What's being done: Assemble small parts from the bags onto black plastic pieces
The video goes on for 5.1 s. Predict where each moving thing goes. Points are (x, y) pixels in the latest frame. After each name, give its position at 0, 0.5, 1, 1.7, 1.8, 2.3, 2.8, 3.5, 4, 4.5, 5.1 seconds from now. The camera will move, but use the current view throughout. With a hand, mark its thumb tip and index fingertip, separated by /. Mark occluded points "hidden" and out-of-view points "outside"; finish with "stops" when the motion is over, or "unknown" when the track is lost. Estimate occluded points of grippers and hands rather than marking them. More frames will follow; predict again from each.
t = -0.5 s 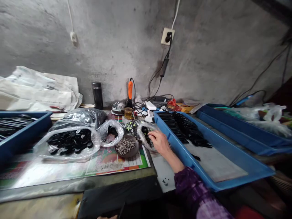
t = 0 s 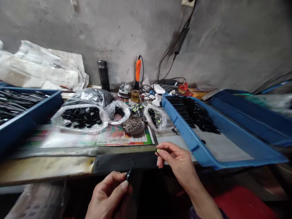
long black plastic piece with round head: hidden (131, 183) (130, 187) (128, 190) (127, 190) (126, 192) (125, 193) (126, 191) (126, 195) (126, 194) (123, 194)
small black cap with green dot: (157, 153) (136, 187) (132, 191) (129, 194) (129, 194) (127, 196) (127, 195) (127, 193) (128, 198) (127, 197) (125, 197)
right hand: (158, 148)/(156, 148) (136, 188)/(138, 190) (130, 192)/(133, 194) (126, 194)/(133, 195) (125, 196)/(133, 193) (123, 199)/(133, 186) (122, 202)/(132, 187) (123, 198)/(135, 184) (125, 204)/(134, 185) (123, 202)/(133, 192) (125, 196)/(127, 199)

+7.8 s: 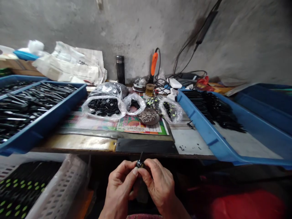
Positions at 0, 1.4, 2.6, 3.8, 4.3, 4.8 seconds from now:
small black cap with green dot: (141, 165) (140, 162) (139, 163) (143, 159) (144, 159) (143, 161)
left hand: (141, 167)/(139, 170) (137, 165)/(137, 167) (138, 166)/(137, 168) (141, 162)/(139, 164) stops
right hand: (142, 169)/(143, 165) (140, 165)/(141, 162) (142, 165)/(140, 161) (145, 160)/(144, 160) (146, 162)/(147, 157) (144, 165)/(143, 162)

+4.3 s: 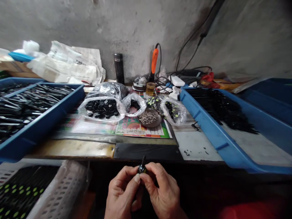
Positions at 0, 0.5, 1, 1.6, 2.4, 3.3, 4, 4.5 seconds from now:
long black plastic piece with round head: (142, 168) (140, 170) (140, 172) (139, 175) (141, 180) (139, 179) (137, 180) (136, 178)
left hand: (141, 174)/(140, 174) (140, 175)/(140, 175) (140, 178)/(140, 178) (140, 181)/(139, 180) (142, 187)/(141, 185) (142, 193)/(139, 188) (137, 191)/(137, 189) (137, 192)/(136, 191)
right hand: (146, 174)/(147, 167) (144, 177)/(143, 172) (144, 180)/(144, 171) (144, 176)/(145, 176) (145, 173)/(146, 154) (141, 177)/(144, 159) (137, 188)/(139, 187) (136, 186)/(139, 189)

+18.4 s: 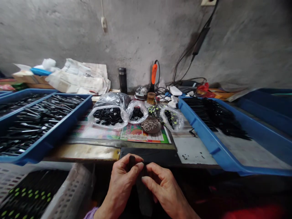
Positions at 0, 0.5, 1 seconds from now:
right hand: (142, 176)/(142, 180) (139, 175)/(141, 182) (141, 174)/(140, 174)

